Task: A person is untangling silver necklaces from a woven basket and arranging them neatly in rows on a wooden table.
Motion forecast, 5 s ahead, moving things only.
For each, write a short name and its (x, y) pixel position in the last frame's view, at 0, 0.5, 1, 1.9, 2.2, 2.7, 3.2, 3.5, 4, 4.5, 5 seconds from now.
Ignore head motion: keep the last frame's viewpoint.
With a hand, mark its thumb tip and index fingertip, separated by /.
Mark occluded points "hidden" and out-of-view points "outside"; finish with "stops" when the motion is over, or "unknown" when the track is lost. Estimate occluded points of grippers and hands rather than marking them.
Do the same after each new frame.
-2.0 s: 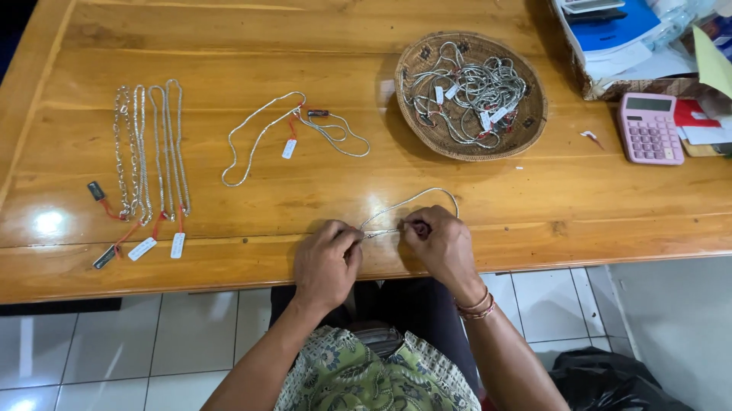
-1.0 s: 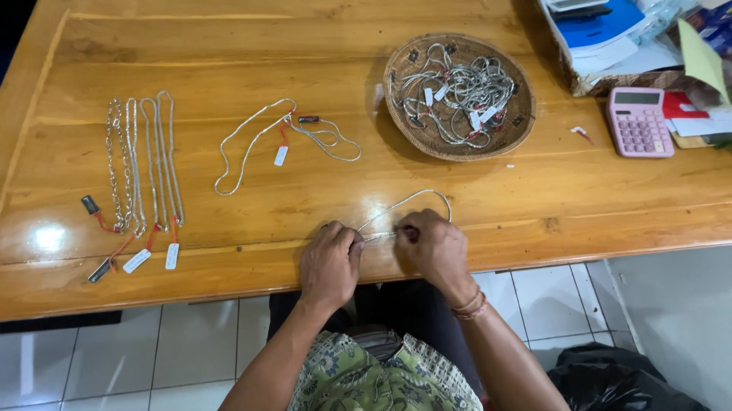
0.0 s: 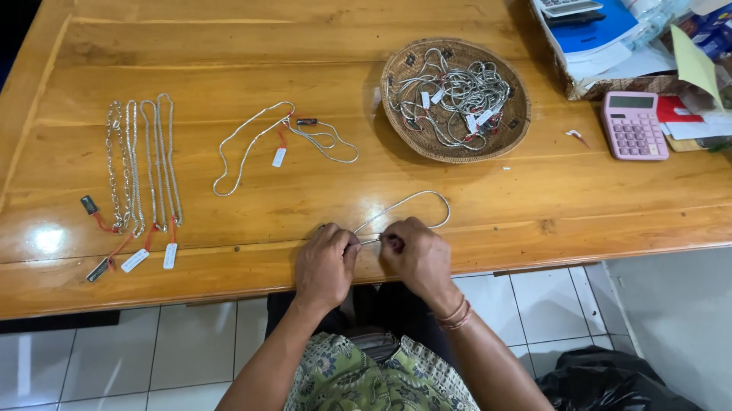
silver chain necklace with tags: (404, 205) (404, 208) (395, 213) (386, 228) (413, 214) (407, 214) (397, 217) (397, 219) (406, 214) (383, 232) (387, 231)
maroon polishing cloth: (393, 243) (403, 245) (397, 232) (410, 212) (373, 232) (369, 245) (396, 238) (438, 226) (398, 223) (394, 219) (414, 207)
left hand: (359, 247)/(352, 249) (357, 248)/(352, 251) (360, 251)/(352, 241) (355, 247)/(352, 250) (356, 247)/(353, 251) (353, 246)/(353, 248) (354, 247)/(350, 251) (355, 249)/(347, 252) (377, 225)/(371, 227) (369, 227)/(365, 232) (353, 231)/(346, 232)
right hand: (384, 244)/(386, 239) (390, 245)/(391, 238) (383, 233)/(384, 225) (407, 215)/(409, 214) (372, 234)/(371, 232) (360, 248)/(360, 243) (388, 238)/(390, 231) (426, 225)/(430, 219) (388, 224)/(383, 216) (392, 220)/(390, 216) (408, 208)/(407, 204)

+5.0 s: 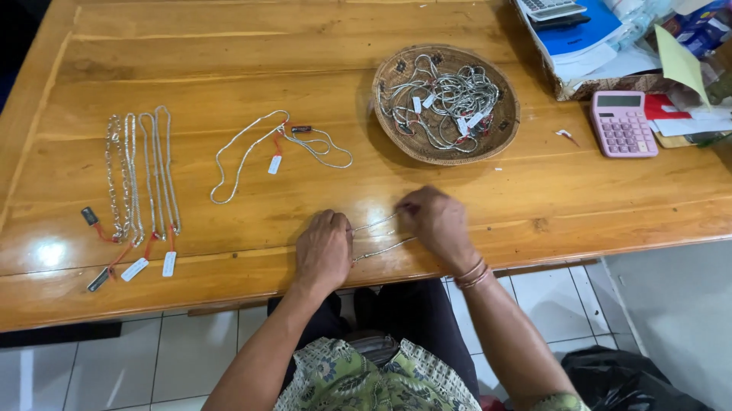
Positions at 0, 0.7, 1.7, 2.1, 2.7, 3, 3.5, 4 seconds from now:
silver chain necklace with tags: (383, 234) (383, 235) (394, 229) (388, 230) (403, 224) (399, 223) stops
maroon polishing cloth: (408, 210) (399, 213) (426, 210) (428, 211) (432, 236) (415, 237) (393, 242) (399, 242)
left hand: (350, 235)/(343, 236) (376, 229)/(369, 224) (356, 226)/(355, 229) (349, 225)/(342, 227) (392, 245)/(383, 244) (380, 229)/(388, 234) (384, 234)/(390, 238) (391, 240)/(397, 236)
right hand: (403, 211)/(401, 207) (391, 217)/(389, 211) (421, 214)/(422, 210) (422, 215)/(422, 210) (433, 238)/(428, 229) (420, 238)/(418, 233) (424, 237)/(416, 237) (404, 241)/(399, 240)

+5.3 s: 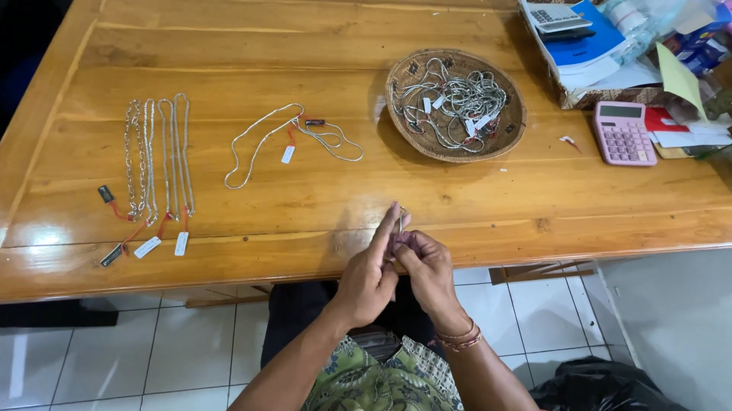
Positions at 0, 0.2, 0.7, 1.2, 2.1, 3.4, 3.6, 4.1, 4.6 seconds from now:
silver chain necklace with tags: (400, 224) (397, 223) (398, 229) (388, 231) (381, 238) (386, 234) (384, 237) stops
maroon polishing cloth: (399, 242) (395, 243) (392, 254) (398, 265) (400, 254) (400, 249) (410, 225) (402, 249) (401, 256)
left hand: (386, 268)/(395, 205) (385, 271)/(389, 203) (389, 284)/(389, 206) (385, 290)/(402, 216) (394, 272)/(394, 286) (390, 262)/(392, 273) (393, 265)/(394, 275) (389, 250)/(399, 239) (396, 265)/(405, 239)
right hand: (393, 244)/(392, 256) (381, 247)/(378, 256) (394, 247)/(390, 256) (403, 240)/(396, 268) (398, 253)/(393, 262) (390, 243)/(387, 268) (400, 227)/(384, 237) (405, 246)/(397, 258) (389, 262)/(388, 272)

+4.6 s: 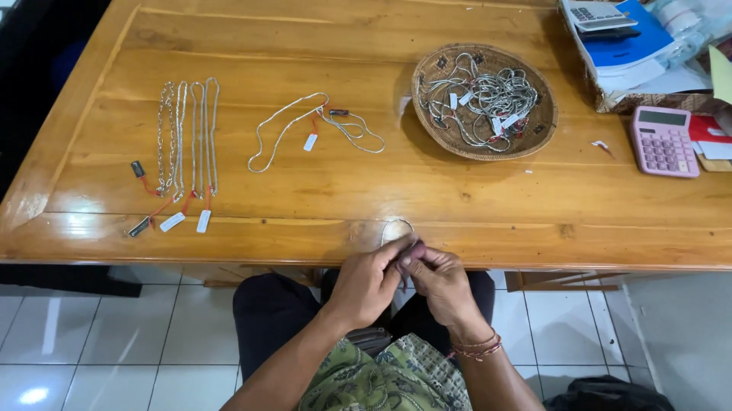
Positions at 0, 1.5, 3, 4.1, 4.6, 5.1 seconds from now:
silver chain necklace with tags: (395, 229) (396, 240) (409, 261) (406, 268) (413, 268) (415, 277)
maroon polishing cloth: (414, 251) (415, 247) (430, 244) (421, 252) (435, 246) (431, 251)
left hand: (409, 258)/(420, 234) (399, 269)/(394, 278) (400, 270)/(405, 291) (398, 278)/(401, 281) (403, 283)/(389, 301) (411, 281)/(407, 295)
right hand: (401, 255)/(400, 266) (418, 248)/(411, 244) (426, 248)/(418, 240) (423, 252)/(423, 271) (439, 247)/(432, 253) (433, 253)/(428, 266)

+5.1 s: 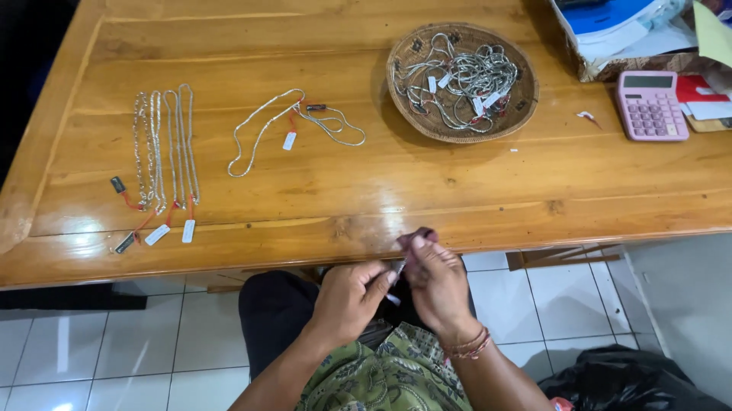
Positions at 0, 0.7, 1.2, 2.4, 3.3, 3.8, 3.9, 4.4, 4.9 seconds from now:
silver chain necklace with tags: (400, 268) (402, 279) (393, 261) (393, 258) (399, 257) (389, 249) (383, 246) (375, 245) (378, 250)
maroon polishing cloth: (415, 241) (408, 249) (414, 237) (408, 235) (417, 230) (412, 237) (415, 257) (377, 263) (399, 277)
left hand: (395, 273)/(393, 287) (410, 286)/(397, 286) (390, 267)/(367, 292) (380, 264)/(382, 272) (380, 261)/(387, 271) (373, 257)/(374, 268) (367, 244)/(369, 256) (382, 244)/(384, 258) (362, 240)/(361, 261)
right hand: (418, 242)/(413, 256) (411, 247)/(397, 245) (419, 236)/(410, 241) (417, 234)/(415, 253) (426, 234)/(413, 234) (419, 233)/(409, 250) (415, 242)/(417, 273) (375, 257)/(382, 270) (397, 261)/(389, 267)

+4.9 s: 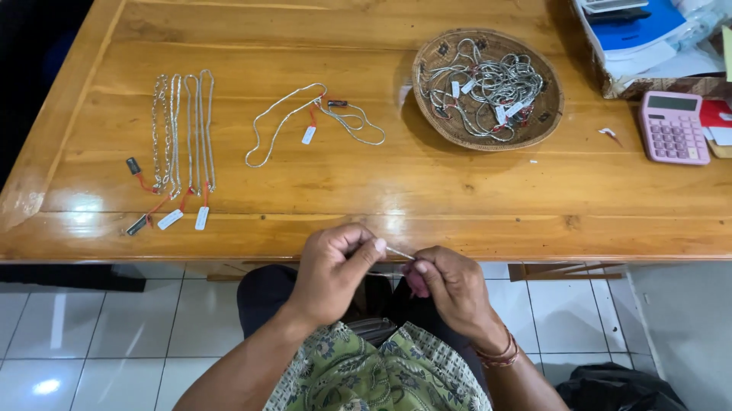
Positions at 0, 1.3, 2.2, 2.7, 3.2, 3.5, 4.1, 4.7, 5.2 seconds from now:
silver chain necklace with tags: (399, 252) (366, 262) (282, 263) (289, 259) (304, 257) (307, 253) (345, 191) (396, 211) (372, 190)
maroon polishing cloth: (416, 281) (402, 265) (314, 286) (318, 284) (332, 286) (334, 286) (365, 224) (429, 197) (437, 202)
pair of tangled silver necklaces with tags: (315, 119) (315, 119) (307, 119) (352, 78) (478, 21) (450, 91) hidden hidden hidden
left hand: (386, 241)/(383, 262) (338, 270)/(352, 268) (317, 283)/(316, 277) (321, 280)/(320, 275) (334, 281)/(336, 276) (337, 283)/(340, 277) (375, 227)/(375, 221) (381, 195)/(387, 207) (365, 173)/(376, 179)
right hand: (416, 264)/(407, 270) (416, 253)/(405, 275) (327, 104)/(323, 101) (383, 35)/(384, 41) outside/(501, 8) (452, 94)/(468, 86) (390, 233)/(395, 202) (441, 197)/(435, 193) (451, 197)/(441, 195)

